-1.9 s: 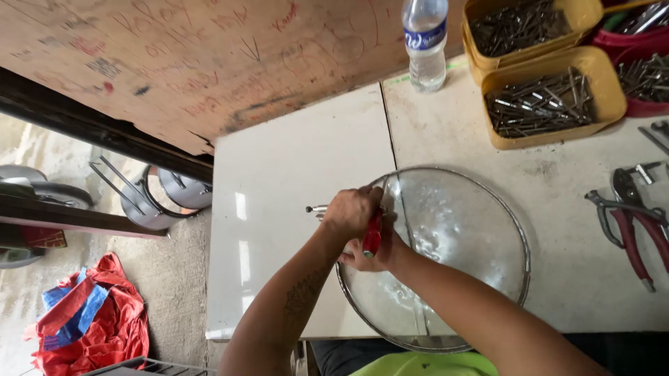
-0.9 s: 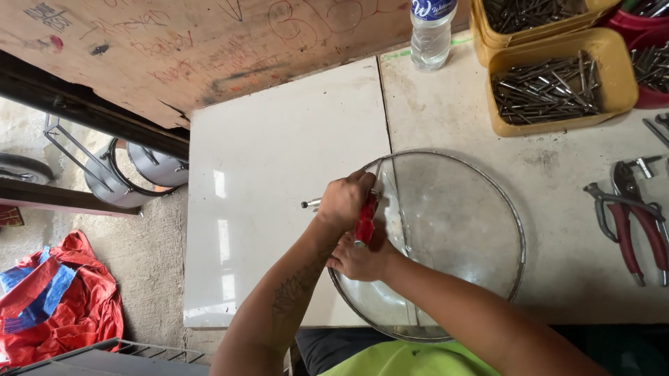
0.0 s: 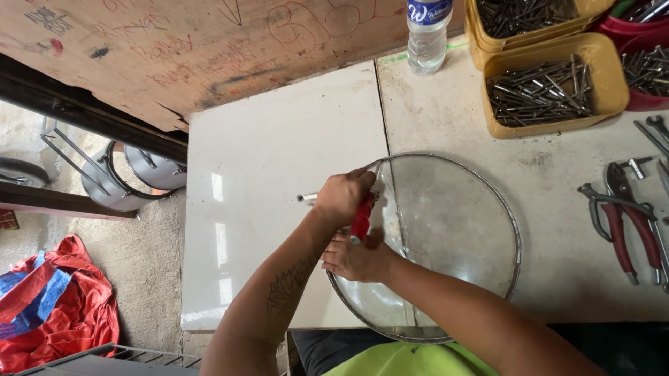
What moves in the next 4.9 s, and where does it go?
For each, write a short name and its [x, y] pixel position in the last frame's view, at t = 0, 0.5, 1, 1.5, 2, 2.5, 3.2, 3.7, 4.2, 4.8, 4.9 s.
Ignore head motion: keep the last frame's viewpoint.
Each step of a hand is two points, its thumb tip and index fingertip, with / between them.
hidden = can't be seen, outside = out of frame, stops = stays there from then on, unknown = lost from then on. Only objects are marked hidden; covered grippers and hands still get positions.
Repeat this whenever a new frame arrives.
locking pliers clamped on red-handled screwdriver: [365, 208] [370, 208] [367, 200] [374, 208] [376, 208] [373, 203] [376, 203] stops
left hand: [371, 193]/[366, 190] [374, 193]/[374, 189] [373, 186]/[372, 184] [381, 194]/[380, 189] [384, 195]/[380, 190] [379, 188]/[376, 186] [383, 192]/[380, 184] [386, 194]/[385, 186] [387, 196]/[384, 187] [387, 191]/[386, 184] [387, 191]/[382, 183]
right hand: [317, 268]/[325, 263] [321, 268]/[323, 264] [322, 268]/[327, 263] [321, 267]/[328, 265] [322, 266]/[332, 264] [324, 268]/[335, 266] [325, 268]/[337, 266] [324, 268]/[333, 264] [323, 268]/[335, 263] [323, 266]/[335, 260] [325, 270]/[340, 260]

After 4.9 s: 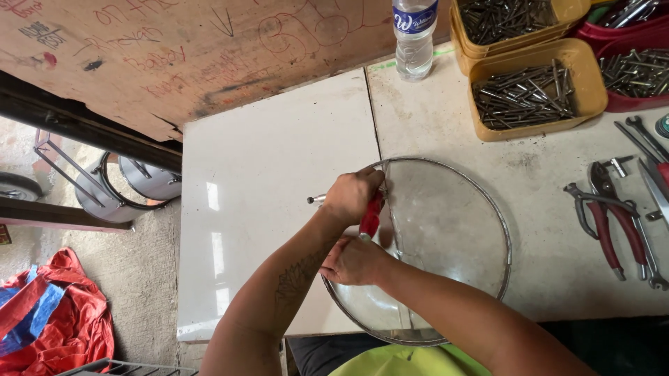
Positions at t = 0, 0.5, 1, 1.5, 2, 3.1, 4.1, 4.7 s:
locking pliers clamped on red-handled screwdriver: [373, 207] [377, 209] [379, 210] [371, 192] [289, 231] [290, 232] [276, 232] [272, 225]
left hand: [381, 195]/[376, 188] [384, 199]/[382, 189] [387, 198]/[384, 189] [378, 188]/[374, 180] [290, 230]/[289, 218] [286, 235]/[286, 218] [271, 238]/[270, 221] [271, 229]/[264, 219]
right hand: [322, 275]/[336, 265] [321, 274]/[332, 268] [321, 274]/[334, 266] [316, 274]/[328, 266] [386, 267]/[386, 256] [455, 251]/[457, 234] stops

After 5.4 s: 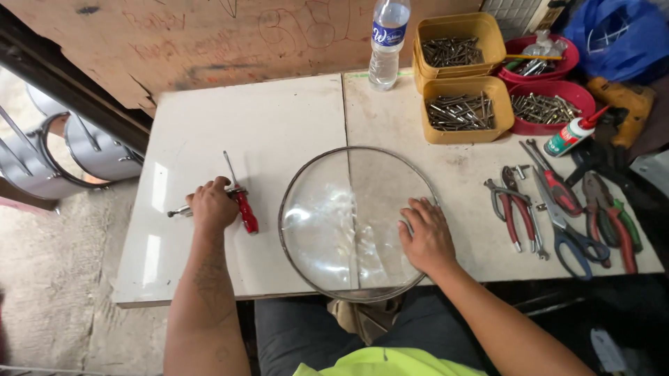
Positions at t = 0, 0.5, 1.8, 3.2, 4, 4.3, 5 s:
locking pliers clamped on red-handled screwdriver: [238, 193] [238, 196] [209, 182] [336, 183] stops
clear drumhead with metal rim: [361, 223] [363, 225] [375, 227] [377, 222] [374, 228] stops
left hand: [232, 197]/[228, 186] [235, 199]/[230, 183] [228, 181]/[218, 177] [341, 175]/[340, 171] [346, 173]/[344, 168] stops
right hand: [399, 224]/[402, 212] [398, 227]/[402, 213] [407, 227]/[410, 211] [307, 180]/[319, 181] [316, 200]/[320, 192] [311, 196]/[317, 187] [305, 193]/[318, 191]

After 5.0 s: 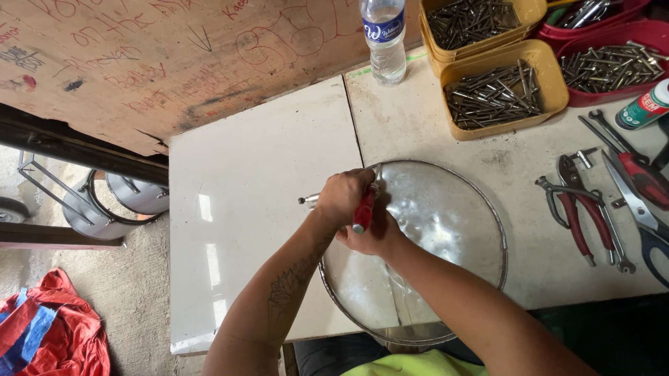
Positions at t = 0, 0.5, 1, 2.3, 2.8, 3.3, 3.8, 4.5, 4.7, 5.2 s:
right hand: [329, 227]/[342, 219] [325, 221]/[335, 217] [386, 235]/[390, 229] [338, 230]/[342, 220] [334, 228]/[338, 217] [335, 234]/[345, 218] [334, 231]/[350, 223] [330, 231]/[339, 222] [323, 230]/[335, 218] [332, 238]/[342, 216]

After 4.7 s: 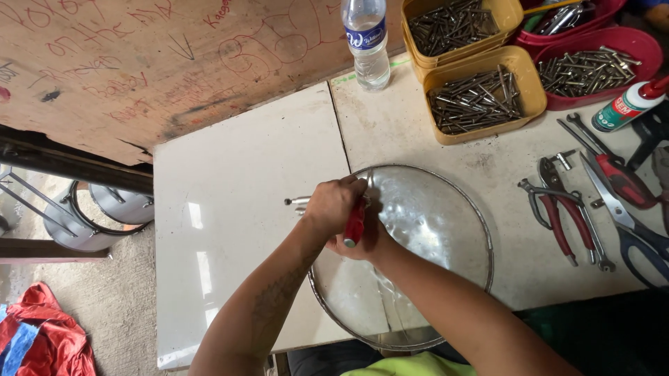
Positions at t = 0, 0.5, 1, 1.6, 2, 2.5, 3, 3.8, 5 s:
right hand: [312, 238]/[324, 225] [322, 245]/[332, 223] [322, 247]/[336, 223] [328, 248]/[342, 235] [327, 246]/[338, 233] [325, 247]/[341, 234] [325, 247]/[341, 235] [324, 245]/[338, 230] [324, 245]/[337, 228]

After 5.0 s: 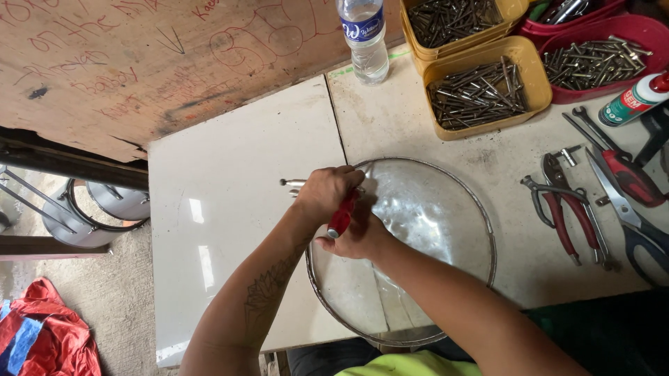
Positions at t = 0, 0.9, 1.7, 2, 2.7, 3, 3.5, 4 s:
locking pliers clamped on red-handled screwdriver: [345, 206] [345, 207] [350, 200] [352, 206] [357, 212] [358, 211] [352, 200] [294, 238]
left hand: [357, 194]/[355, 190] [352, 194]/[349, 193] [357, 191]/[358, 185] [358, 195]/[359, 187] [363, 198]/[363, 188] [364, 198]/[363, 188] [362, 194]/[360, 185] [303, 226]/[299, 215]
right hand: [320, 244]/[333, 226] [323, 245]/[333, 223] [317, 242]/[332, 228] [316, 242]/[327, 224] [321, 243]/[327, 223] [320, 244]/[328, 223] [315, 241]/[332, 224] [317, 244]/[318, 222]

